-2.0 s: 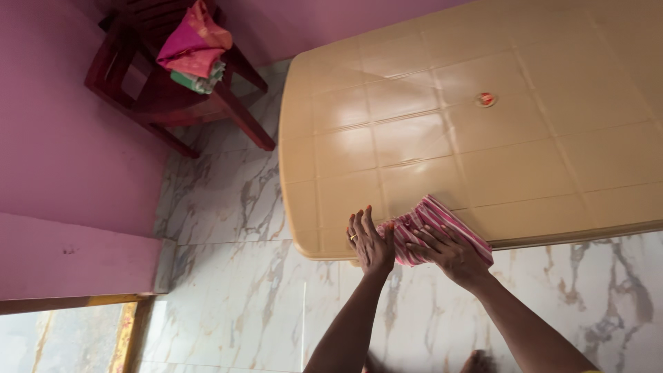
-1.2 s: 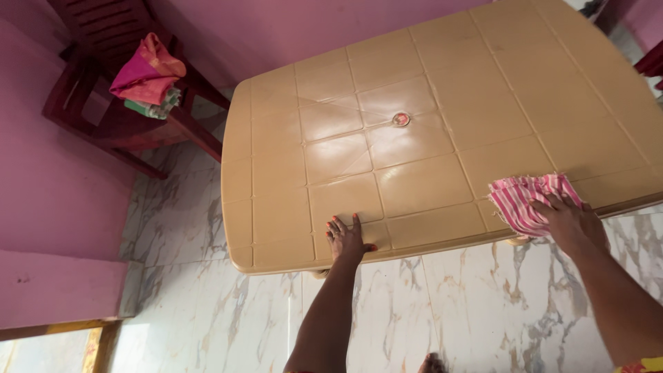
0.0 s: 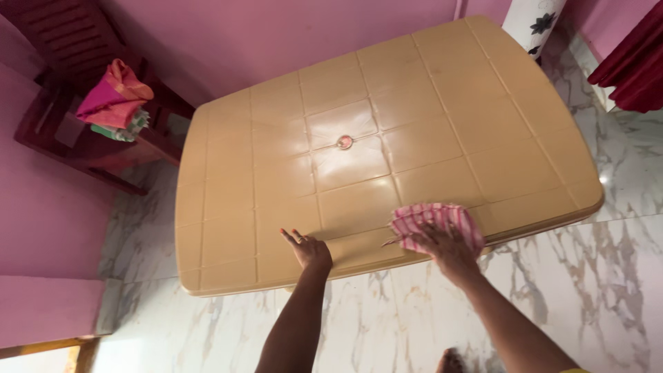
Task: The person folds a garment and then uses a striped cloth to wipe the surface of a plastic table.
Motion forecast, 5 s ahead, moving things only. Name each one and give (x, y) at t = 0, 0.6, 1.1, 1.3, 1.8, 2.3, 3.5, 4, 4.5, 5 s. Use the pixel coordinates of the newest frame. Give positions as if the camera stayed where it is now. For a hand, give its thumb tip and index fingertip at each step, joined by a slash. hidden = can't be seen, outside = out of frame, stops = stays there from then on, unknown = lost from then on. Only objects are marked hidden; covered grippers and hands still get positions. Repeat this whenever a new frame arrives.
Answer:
pink and white striped cloth: (437, 226) (639, 239) (521, 263) (488, 280) (480, 292) (487, 329) outside (448, 301) (442, 275) (461, 259)
beige plastic table: (350, 148) (350, 148) (360, 152) (357, 155) (355, 157) (356, 180) (358, 229) stops
left hand: (320, 249)/(309, 237) (341, 271)/(327, 255) (342, 272)/(307, 250) (300, 279)/(253, 303) (292, 284)/(257, 306) (290, 311)/(253, 328) (250, 371)/outside (239, 356)/(196, 352) (269, 304)/(242, 290) (341, 224)/(317, 213)
right hand: (433, 246)/(414, 233) (625, 213)/(630, 183) (548, 227)/(573, 238) (508, 234)/(534, 247) (507, 242)/(511, 261) (513, 277)/(521, 296) outside (467, 296)/(509, 248) (421, 291)/(433, 253) (451, 270)/(446, 242)

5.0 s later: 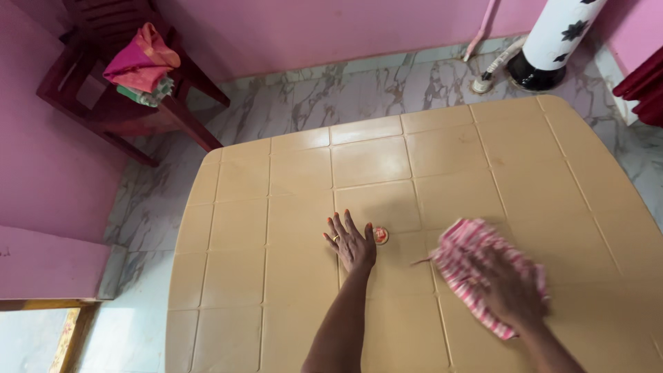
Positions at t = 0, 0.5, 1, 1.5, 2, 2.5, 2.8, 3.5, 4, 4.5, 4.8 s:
pink and white striped cloth: (485, 274) (499, 167) (366, 176) (424, 168) (426, 175) (416, 126) (424, 156) (411, 203) (498, 126) (606, 213) (594, 281)
left hand: (368, 225)/(344, 211) (380, 224)/(354, 206) (372, 227)/(344, 207) (375, 223)/(350, 203) (379, 224)/(357, 203) (376, 223)/(353, 202) (375, 220)/(353, 197) (375, 222)/(355, 202) (370, 219)/(348, 197) (363, 213)/(342, 192) (363, 212)/(336, 188)
right hand: (473, 283)/(471, 255) (467, 170)/(485, 145) (359, 183)/(350, 163) (406, 172)/(411, 150) (407, 176)/(416, 153) (398, 125)/(405, 108) (406, 166)/(412, 143) (389, 205)/(391, 181) (477, 123)/(483, 102) (595, 200)/(619, 191) (568, 268)/(604, 254)

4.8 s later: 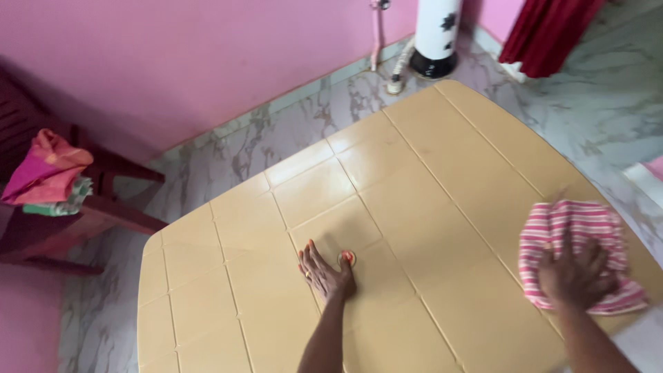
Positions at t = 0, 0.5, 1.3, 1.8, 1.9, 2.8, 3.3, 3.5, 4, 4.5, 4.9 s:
pink and white striped cloth: (576, 254) (489, 321) outside outside outside outside outside (58, 345) (42, 282) (42, 239) (50, 211)
magenta and orange garment: (46, 170) (46, 170) (46, 170) (46, 170) (46, 170) (46, 170) (46, 170) (46, 170) (46, 170) (46, 170) (68, 177)
left hand: (343, 256)/(309, 241) (371, 334)/(343, 299) outside outside outside outside outside outside outside outside outside
right hand: (549, 248)/(574, 226) (465, 341)/(479, 310) outside outside outside outside (72, 350)/(72, 313) (67, 313)/(68, 280) (60, 254)/(69, 229) (70, 194)/(77, 172) (83, 181)/(93, 160)

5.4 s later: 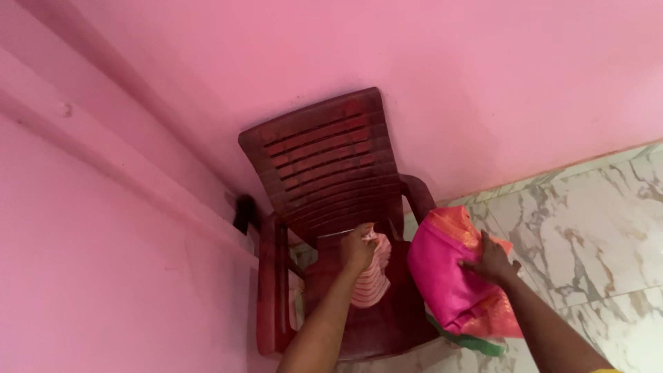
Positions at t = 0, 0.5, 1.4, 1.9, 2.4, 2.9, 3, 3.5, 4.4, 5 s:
pink and white striped cloth: (372, 271) (378, 232) (425, 208) (415, 204) (415, 204) (415, 204) hidden hidden hidden hidden
magenta and orange garment: (461, 271) (498, 234) (596, 287) (640, 279) outside outside outside outside outside outside
left hand: (378, 238)/(371, 221) (381, 198)/(384, 190) (445, 216)/(441, 199) (644, 285)/outside outside outside outside outside outside outside
right hand: (455, 260)/(479, 222) (550, 203)/(549, 207) outside outside outside outside outside outside outside unknown

